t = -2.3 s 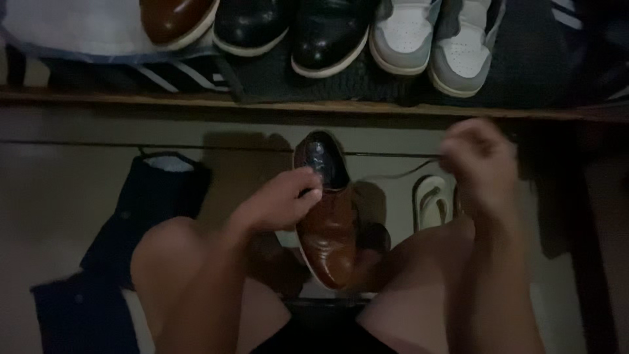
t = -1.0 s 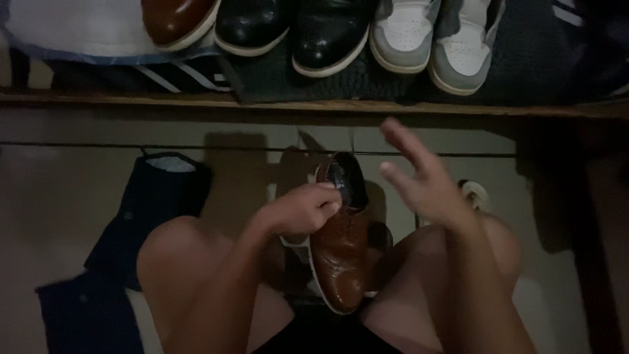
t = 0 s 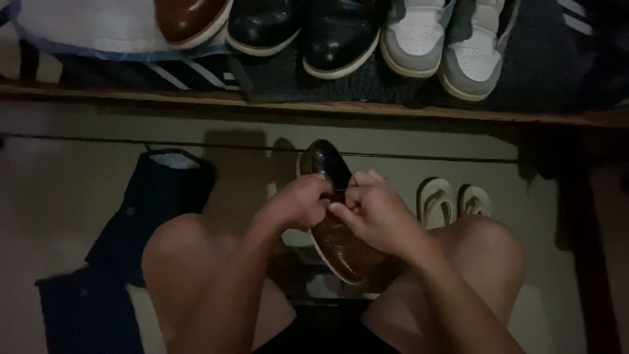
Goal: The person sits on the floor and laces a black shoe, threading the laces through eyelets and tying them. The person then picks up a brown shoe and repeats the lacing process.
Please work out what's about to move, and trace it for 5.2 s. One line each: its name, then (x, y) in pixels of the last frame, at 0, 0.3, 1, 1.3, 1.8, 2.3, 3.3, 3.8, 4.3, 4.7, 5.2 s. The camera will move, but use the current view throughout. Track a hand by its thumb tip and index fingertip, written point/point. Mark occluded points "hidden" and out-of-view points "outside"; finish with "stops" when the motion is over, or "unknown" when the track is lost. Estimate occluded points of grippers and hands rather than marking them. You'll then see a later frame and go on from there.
brown leather shoe: (337, 216) (342, 223) (345, 205) (347, 216) (334, 223) (357, 219) (334, 214) (337, 225) (343, 231) (334, 220) (345, 207)
thin dark brown shoelace: (343, 194) (357, 197) (329, 224) (351, 196) (339, 199) (388, 180) (345, 196) (356, 201) (343, 205) (357, 199) (353, 182)
left hand: (324, 206)/(328, 202) (325, 211)/(328, 209) (329, 197)/(332, 192) (337, 195)/(339, 196) (328, 197)/(329, 200) (339, 194)/(342, 196) (330, 192)/(333, 196) (325, 191)/(330, 195) (332, 205)/(335, 199) (327, 201)/(330, 196) (336, 193)/(340, 189)
right hand: (336, 211)/(355, 212) (366, 195)/(386, 212) (341, 246)/(336, 245) (364, 206)/(358, 191) (344, 199)/(346, 204) (439, 150)/(437, 172) (357, 209)/(349, 196) (365, 208)/(363, 206) (343, 212)/(355, 211) (373, 197)/(392, 206) (388, 172)/(388, 192)

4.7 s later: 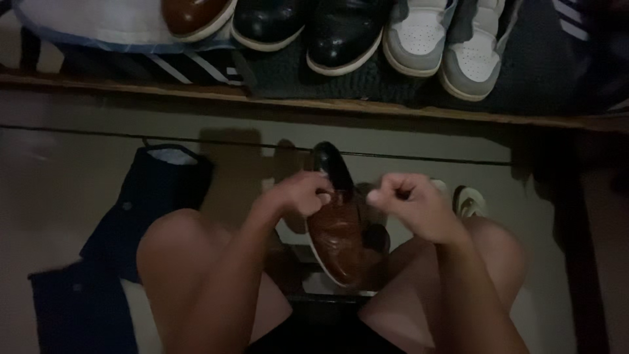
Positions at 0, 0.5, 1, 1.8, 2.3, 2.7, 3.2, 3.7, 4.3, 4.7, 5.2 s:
brown leather shoe: (333, 216) (344, 203) (342, 194) (345, 213) (337, 215) (341, 207) (340, 213) (326, 207) (333, 210) (331, 207) (345, 221)
thin dark brown shoelace: (358, 194) (353, 177) (329, 221) (348, 195) (342, 199) (344, 191) (378, 186) (406, 179) (344, 198) (340, 193) (351, 198)
left hand: (327, 197)/(329, 193) (336, 189)/(340, 185) (338, 181)/(340, 177) (336, 193)/(341, 194) (333, 194)/(338, 194) (332, 189)/(335, 189) (329, 191)/(333, 191) (324, 194)/(330, 195) (328, 196)/(333, 196) (330, 196)/(330, 191) (337, 189)/(340, 188)
right hand: (373, 192)/(391, 202) (388, 168)/(388, 188) (341, 241)/(356, 241) (356, 199)/(349, 205) (348, 206)/(343, 211) (343, 198)/(347, 201) (399, 188)/(404, 194) (445, 146)/(430, 163) (353, 215)/(345, 200) (346, 206)/(344, 202) (357, 206)/(362, 199)

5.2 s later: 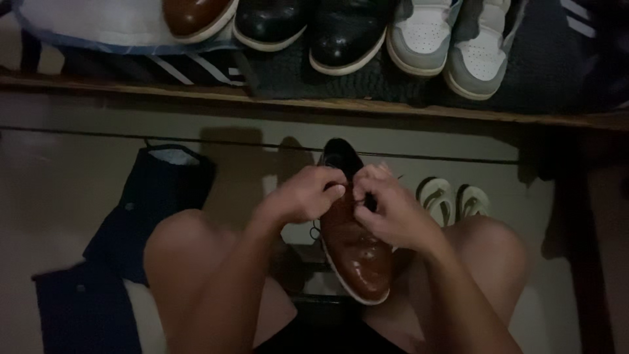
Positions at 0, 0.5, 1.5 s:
brown leather shoe: (349, 222) (335, 212) (336, 219)
thin dark brown shoelace: (355, 199) (389, 173) (359, 198)
left hand: (341, 190)/(344, 188) (331, 194)/(335, 195) (339, 204)/(341, 205)
right hand: (361, 208)/(367, 200) (405, 149)/(417, 157) (362, 173)/(371, 180)

